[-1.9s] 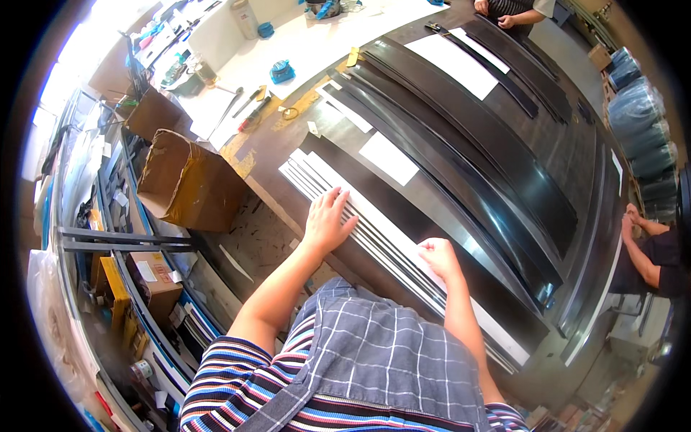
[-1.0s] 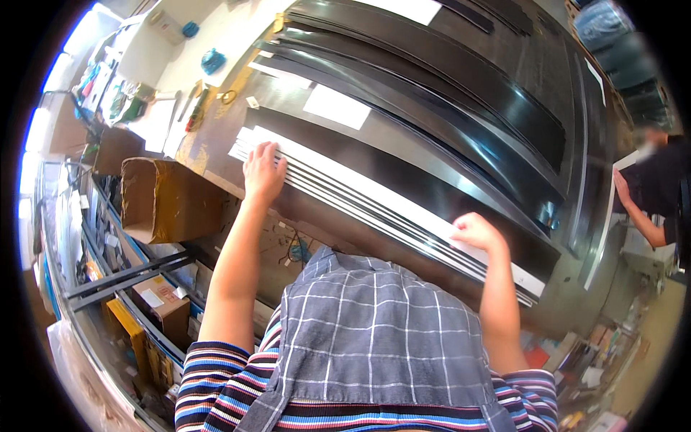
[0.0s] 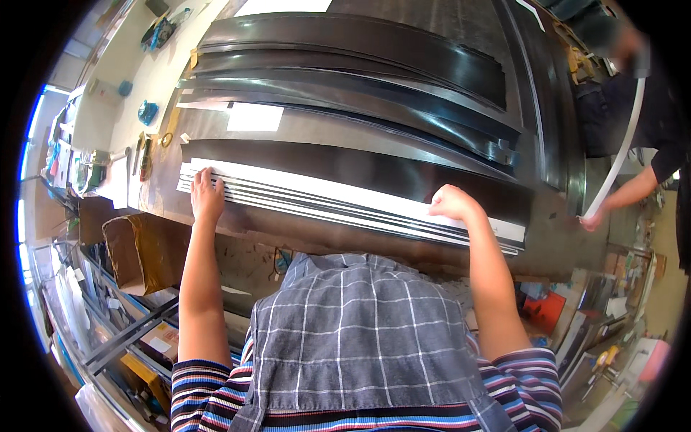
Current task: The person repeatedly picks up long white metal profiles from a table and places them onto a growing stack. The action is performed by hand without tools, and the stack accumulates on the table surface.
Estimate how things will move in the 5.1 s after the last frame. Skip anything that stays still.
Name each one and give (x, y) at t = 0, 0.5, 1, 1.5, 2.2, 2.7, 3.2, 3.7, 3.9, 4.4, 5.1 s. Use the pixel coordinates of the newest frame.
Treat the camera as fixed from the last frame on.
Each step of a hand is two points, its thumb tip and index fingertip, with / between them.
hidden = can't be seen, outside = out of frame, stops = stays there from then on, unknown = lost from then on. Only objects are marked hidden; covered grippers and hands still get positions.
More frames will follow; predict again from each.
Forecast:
long narrow white strip: (333, 192) (339, 193) (338, 194) (346, 200) (354, 210) (362, 206) (351, 210) (327, 209) stops
wide glossy black sheet: (361, 38) (361, 38) (361, 38) (361, 38) (361, 38) (361, 38) (361, 38) (361, 38) (361, 38) (336, 38) (343, 40)
left hand: (218, 181)/(210, 169) (218, 181)/(210, 168) (213, 182)/(201, 173) (357, 198)/(347, 199) (352, 202)/(346, 200) (411, 213)/(396, 207) (408, 221)/(395, 214) (384, 220)/(378, 211) (365, 215)/(362, 205) (331, 224)/(320, 205) (342, 220)/(330, 202)
right hand: (430, 214)/(436, 212) (426, 214)/(437, 211) (411, 210)/(423, 208) (396, 211)/(405, 209) (474, 229)/(483, 233) (474, 226)/(482, 226) (472, 230)/(481, 222) (493, 227)/(505, 215) (497, 143)/(494, 138) (483, 53)/(466, 55) (471, 58)/(467, 53)

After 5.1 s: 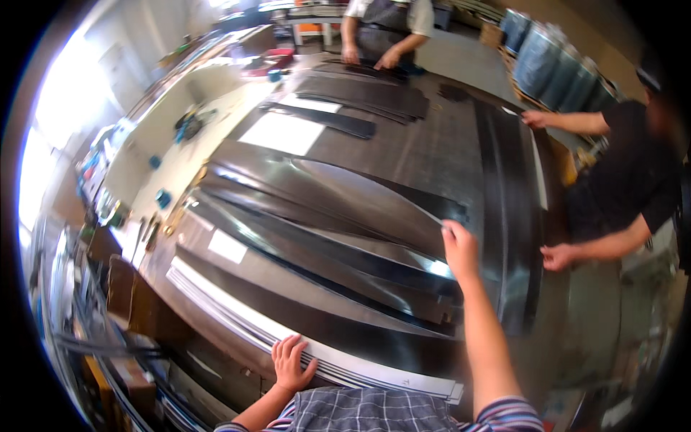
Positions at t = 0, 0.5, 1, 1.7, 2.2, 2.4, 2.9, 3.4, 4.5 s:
wide glossy black sheet: (340, 200) (316, 306) (309, 324) (318, 297) stops
long narrow white strip: hidden hidden hidden (318, 264) (291, 256) (316, 258) (305, 255) (294, 313) (269, 299)
left hand: (314, 361)/(305, 345) (250, 289)/(255, 283) (269, 318)/(246, 299) (297, 320)/(287, 300) (345, 312)/(349, 309) (326, 324)/(331, 322) (337, 337)/(345, 334) (255, 280)/(269, 266) (207, 290)/(201, 279)
right hand: (446, 229)/(444, 223) (482, 357)/(483, 354) (457, 360)/(467, 366) (441, 297)/(431, 297) (419, 304)/(417, 299) (442, 295)/(433, 295) (414, 297)/(410, 286) (452, 392)/(452, 378) (288, 313)/(291, 313)

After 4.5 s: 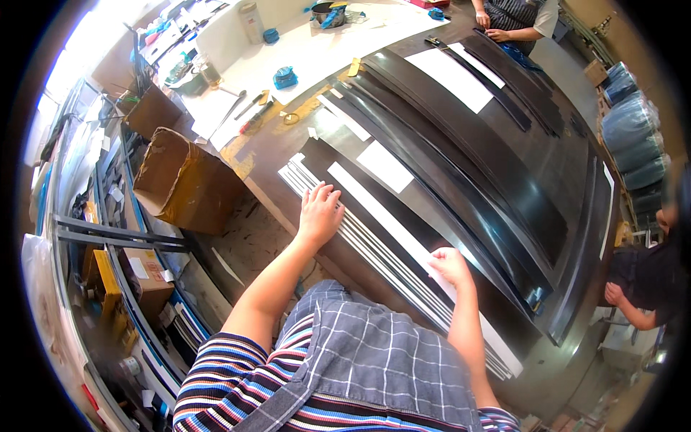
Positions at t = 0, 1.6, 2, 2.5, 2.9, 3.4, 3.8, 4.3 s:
long narrow white strip: (408, 240) (399, 246) (409, 262) (429, 275) (444, 291) (458, 301) (473, 313) (476, 306)
left hand: (341, 208)/(338, 193) (317, 191)/(319, 178) (306, 185)/(309, 172) (347, 207)/(351, 196) (421, 280)/(418, 277) (422, 281)/(419, 277) (465, 320)/(460, 312) (461, 322)/(455, 316)
right hand: (426, 261)/(427, 261) (448, 302)/(452, 304) (450, 305)/(455, 308) (446, 300)/(452, 306) (441, 302)/(446, 301) (489, 345)/(493, 348) (489, 343)/(493, 346) (532, 300)/(525, 303)

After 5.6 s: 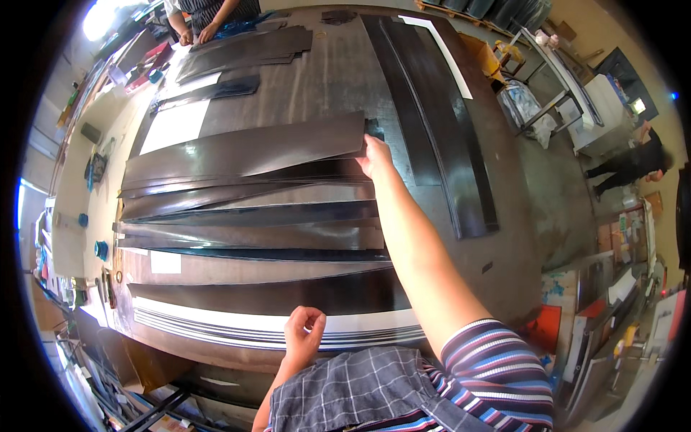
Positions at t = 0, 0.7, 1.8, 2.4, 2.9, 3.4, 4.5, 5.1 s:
wide glossy black sheet: (246, 151) (241, 165) (293, 284) (265, 252) stops
long narrow white strip: hidden hidden (261, 226) (248, 229) (248, 229) (222, 253) (228, 295) (218, 295)
left hand: (322, 316)/(319, 316) (278, 281)/(280, 279) (297, 317)/(278, 298) (300, 319)/(280, 299) (307, 318)/(290, 296) (316, 311)/(306, 294) (168, 300)/(175, 286) (187, 317)/(177, 306)
right hand: (363, 133)/(358, 134) (325, 173)/(315, 159) (395, 222)/(386, 225) (380, 207)/(380, 206) (370, 227)/(376, 210) (368, 255)/(364, 249) (245, 303)/(249, 300) (231, 297)/(235, 296)

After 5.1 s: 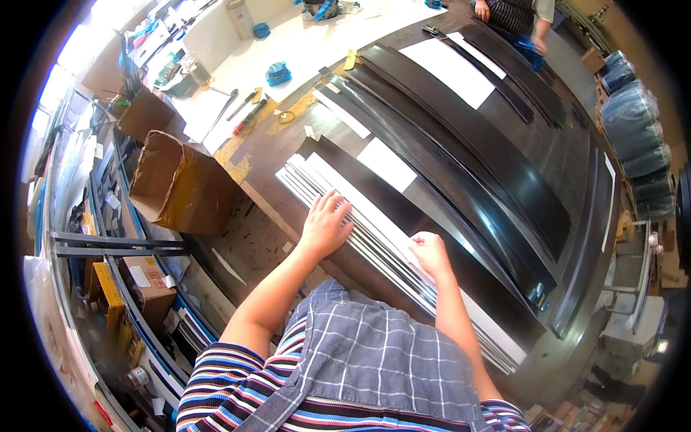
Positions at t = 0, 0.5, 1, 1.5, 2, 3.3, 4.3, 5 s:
long narrow white strip: (394, 231) (392, 232) (391, 233) (407, 254) (410, 262) (448, 297) (428, 293) (428, 293)
wide glossy black sheet: (480, 138) (480, 138) (480, 138) (480, 138) (480, 138) (480, 138) (484, 151) (509, 209)
left hand: (349, 223)/(348, 207) (349, 224)/(348, 199) (333, 197)/(327, 174) (326, 193)/(321, 172) (321, 189)/(317, 169) (464, 309)/(463, 306) (476, 322)/(475, 321) (484, 237)/(479, 231)
right hand: (409, 243)/(409, 245) (409, 244)/(408, 246) (409, 243)/(408, 244) (469, 308)/(473, 312) (465, 304)/(469, 307) (509, 353)/(511, 354) (561, 235)/(550, 233) (573, 301)/(575, 290)

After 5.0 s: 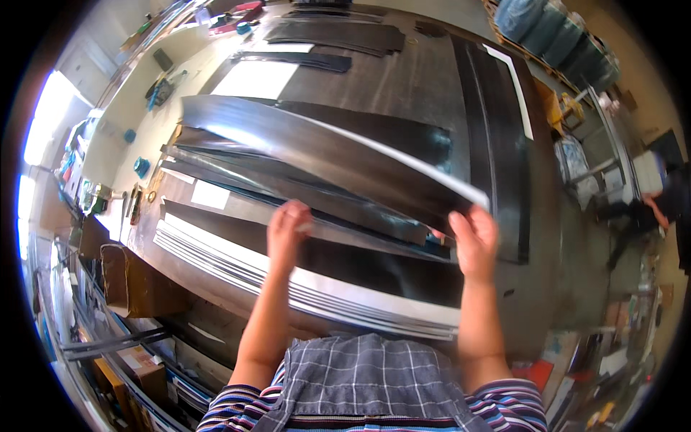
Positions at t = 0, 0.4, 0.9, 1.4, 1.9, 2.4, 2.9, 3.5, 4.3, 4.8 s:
wide glossy black sheet: (329, 164) (330, 256) (328, 261) (297, 233) stops
long narrow white strip: (311, 196) (311, 196) (306, 195) (279, 200) (291, 249) (275, 244) (261, 236) (252, 241) (254, 241) (262, 243)
left hand: (295, 208)/(300, 204) (236, 243)/(232, 240) (320, 282)/(312, 256) (326, 281)/(318, 260) (271, 229)/(279, 213) (236, 232)/(243, 219) (214, 249)/(210, 237) (221, 253)/(212, 234) (220, 252)/(208, 232) (196, 235)/(191, 220)
right hand: (452, 216)/(447, 201) (463, 312)/(465, 318) (418, 233)/(429, 237) (400, 251)/(397, 240) (422, 317)/(420, 298) (389, 283)/(398, 261) (290, 251)/(292, 248) (280, 251)/(285, 249) stops

